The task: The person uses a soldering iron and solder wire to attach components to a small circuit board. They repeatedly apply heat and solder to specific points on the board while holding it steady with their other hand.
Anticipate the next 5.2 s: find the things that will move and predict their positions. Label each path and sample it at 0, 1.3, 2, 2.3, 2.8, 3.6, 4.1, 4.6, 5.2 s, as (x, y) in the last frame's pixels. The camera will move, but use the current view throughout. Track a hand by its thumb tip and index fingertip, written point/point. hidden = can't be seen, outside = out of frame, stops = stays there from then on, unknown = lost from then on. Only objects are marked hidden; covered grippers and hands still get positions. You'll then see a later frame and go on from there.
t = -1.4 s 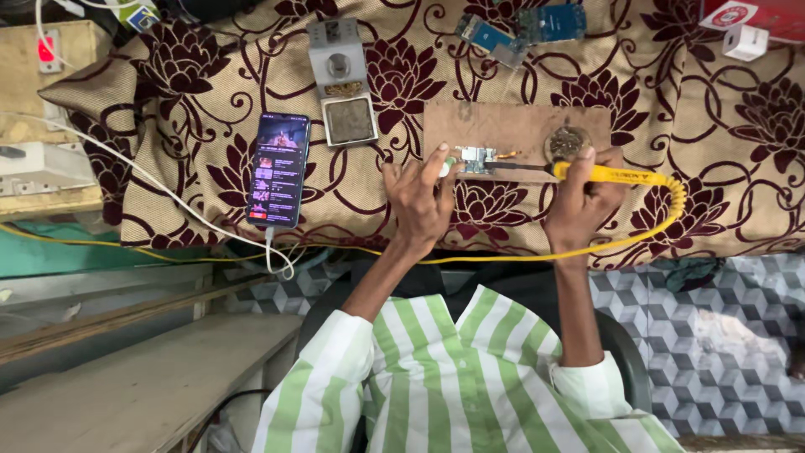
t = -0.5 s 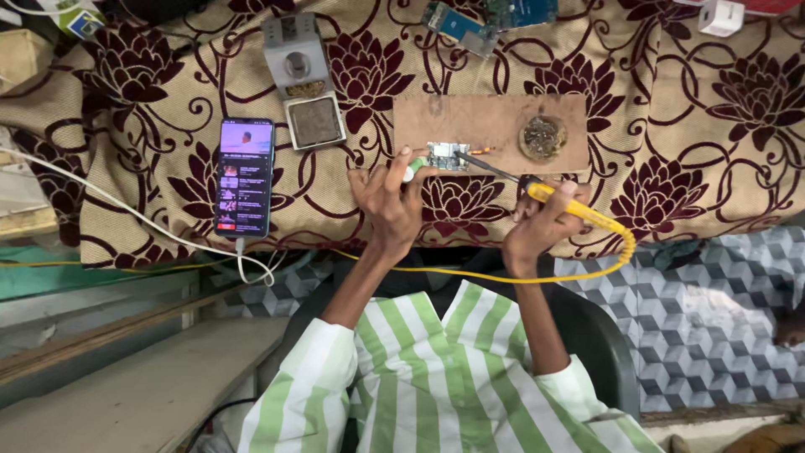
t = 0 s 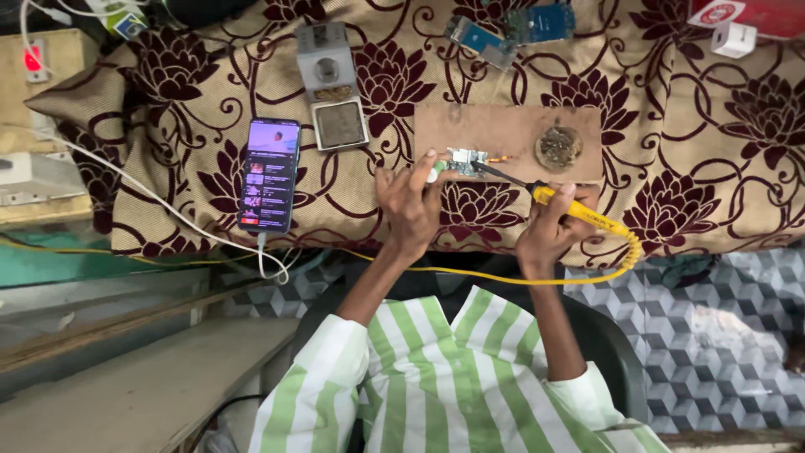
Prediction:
yellow soldering iron: (553, 198) (552, 205) (552, 174) (551, 146) (529, 216) (528, 206) (540, 157) (531, 184) (540, 166)
right hand: (569, 185)/(559, 196) (576, 197)/(561, 198) (561, 153)/(550, 170) (545, 124)/(548, 148) (531, 206)/(535, 210) (533, 192)/(535, 204) (529, 148)/(540, 157) (526, 171)/(530, 182) (539, 155)/(545, 170)

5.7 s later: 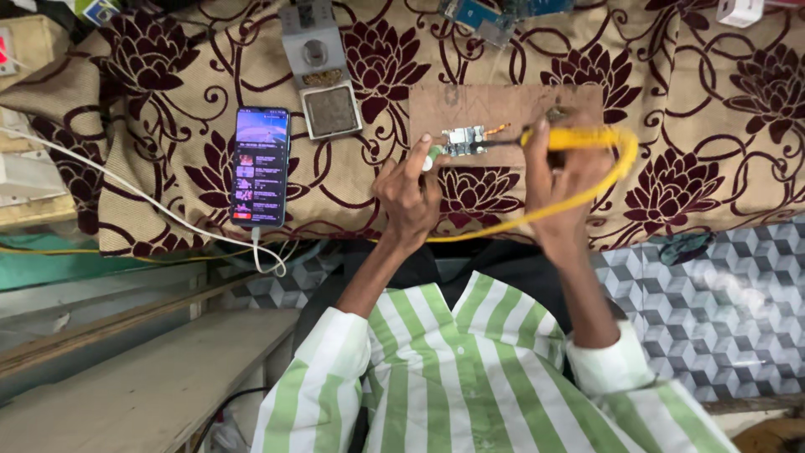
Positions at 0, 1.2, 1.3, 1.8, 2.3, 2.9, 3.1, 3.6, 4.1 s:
yellow soldering iron: (546, 138) (547, 187) (547, 187) (555, 191) (642, 195) (626, 177) (617, 196) (558, 181) (552, 185)
right hand: (537, 136)/(542, 124) (561, 184)/(558, 189) (560, 182)/(558, 187) (571, 187)/(563, 190) (666, 199)/(651, 199) (652, 173)/(631, 175) (650, 199)/(615, 196) (592, 182)/(561, 177) (583, 183)/(562, 182)

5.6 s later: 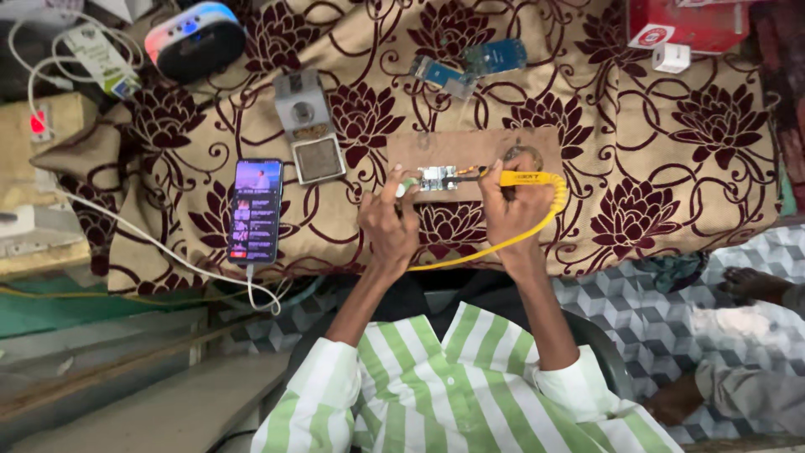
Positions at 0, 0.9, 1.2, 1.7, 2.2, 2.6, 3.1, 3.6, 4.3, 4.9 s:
yellow soldering iron: (508, 179) (510, 200) (517, 193) (509, 187) (503, 192) (500, 192) (500, 194) (500, 211) (601, 221) (589, 200)
right hand: (492, 165)/(501, 180) (500, 188)/(506, 196) (512, 181)/(513, 196) (491, 178)/(501, 184) (493, 183)/(496, 189) (493, 184)/(499, 188) (487, 180)/(491, 194) (495, 199)/(499, 208) (628, 222)/(617, 225) (609, 189)/(595, 197)

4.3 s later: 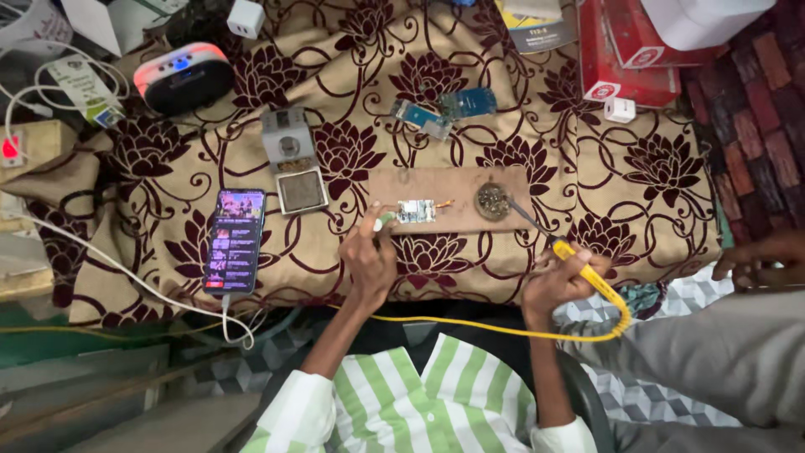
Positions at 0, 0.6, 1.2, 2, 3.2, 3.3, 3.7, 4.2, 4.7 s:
yellow soldering iron: (563, 252) (551, 233) (500, 244) (483, 230) (465, 217) (465, 216) (463, 217) (466, 220) (469, 223)
green and white pen-like tool: (382, 220) (386, 222) (385, 222) (385, 222) (378, 215) (379, 213) (402, 201) (379, 199) (375, 212)
left hand: (386, 218)/(375, 201) (390, 222)/(380, 204) (392, 220)/(377, 205) (387, 221)/(375, 205) (390, 216)/(371, 195) (391, 216)/(371, 194) (408, 208)/(396, 185) (393, 199)/(380, 176) (382, 210)/(377, 191)
right hand: (587, 253)/(577, 255) (567, 223)/(556, 231) (523, 240)/(506, 244) (487, 217)/(485, 228) (451, 211)/(458, 220) (453, 208)/(459, 218) (448, 208)/(458, 216) (453, 212)/(463, 219) (458, 215)/(465, 223)

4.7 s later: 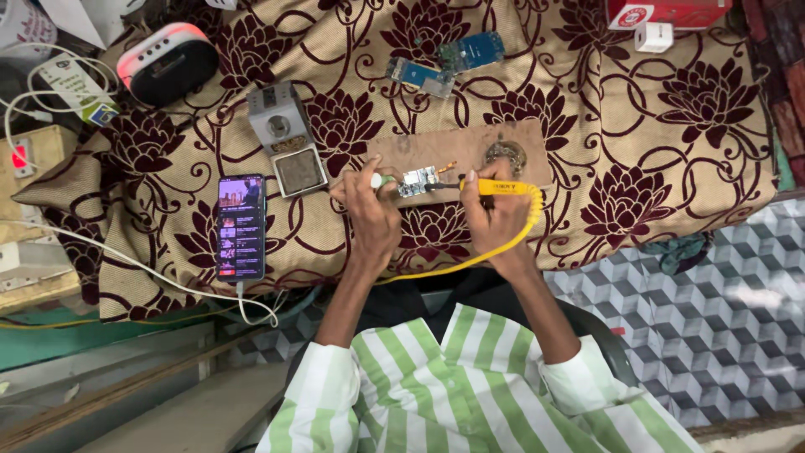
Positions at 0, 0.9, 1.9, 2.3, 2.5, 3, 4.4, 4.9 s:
yellow soldering iron: (482, 186) (587, 207) (585, 222) (600, 223) (609, 228) (610, 228) (594, 233) (600, 191)
green and white pen-like tool: (380, 181) (372, 180) (385, 173) (451, 165) (412, 164) (377, 165) (399, 191) (389, 177)
small circuit board: (418, 181) (425, 184) (433, 164) (465, 165) (429, 153) (426, 155) (426, 170) (432, 174)
left hand: (389, 178)/(379, 158) (378, 185)/(367, 165) (392, 172)/(380, 167) (450, 166)/(441, 162) (422, 169)/(410, 167) (383, 166)/(373, 165) (411, 187)/(395, 183) (395, 180)/(385, 171)
right hand: (468, 178)/(476, 187) (594, 205)/(592, 205) (598, 220)/(593, 220) (616, 225)/(610, 224) (626, 228)/(620, 226) (625, 229)/(621, 229) (615, 239)/(608, 236) (619, 192)/(609, 192)

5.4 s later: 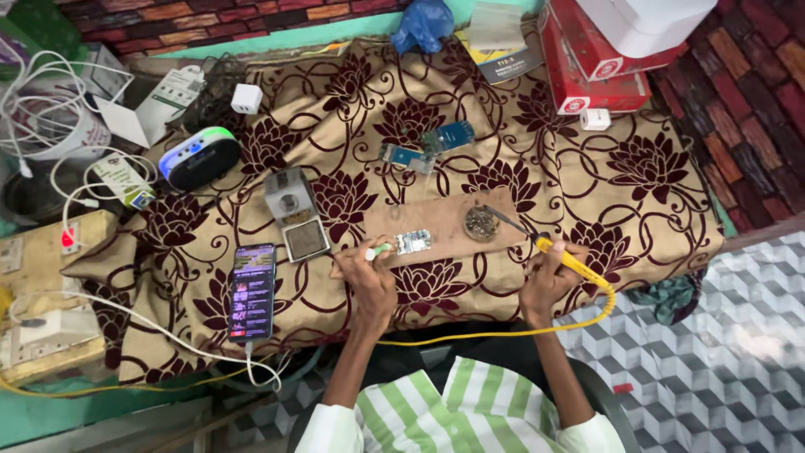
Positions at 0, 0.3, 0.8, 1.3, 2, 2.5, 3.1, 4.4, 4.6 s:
yellow soldering iron: (548, 248) (541, 250) (554, 258) (508, 263) (503, 261) (506, 266) (503, 260) (487, 251) (549, 261)
green and white pen-like tool: (377, 250) (371, 251) (366, 248) (362, 248) (362, 249) (361, 252) (362, 249) (387, 262) (375, 257)
right hand: (560, 246)/(556, 250) (550, 246)/(547, 249) (570, 254)/(549, 254) (529, 253)/(512, 260) (522, 254)/(509, 260) (526, 256)/(511, 261) (519, 249)/(511, 258) (497, 234)/(495, 251) (562, 256)/(559, 262)

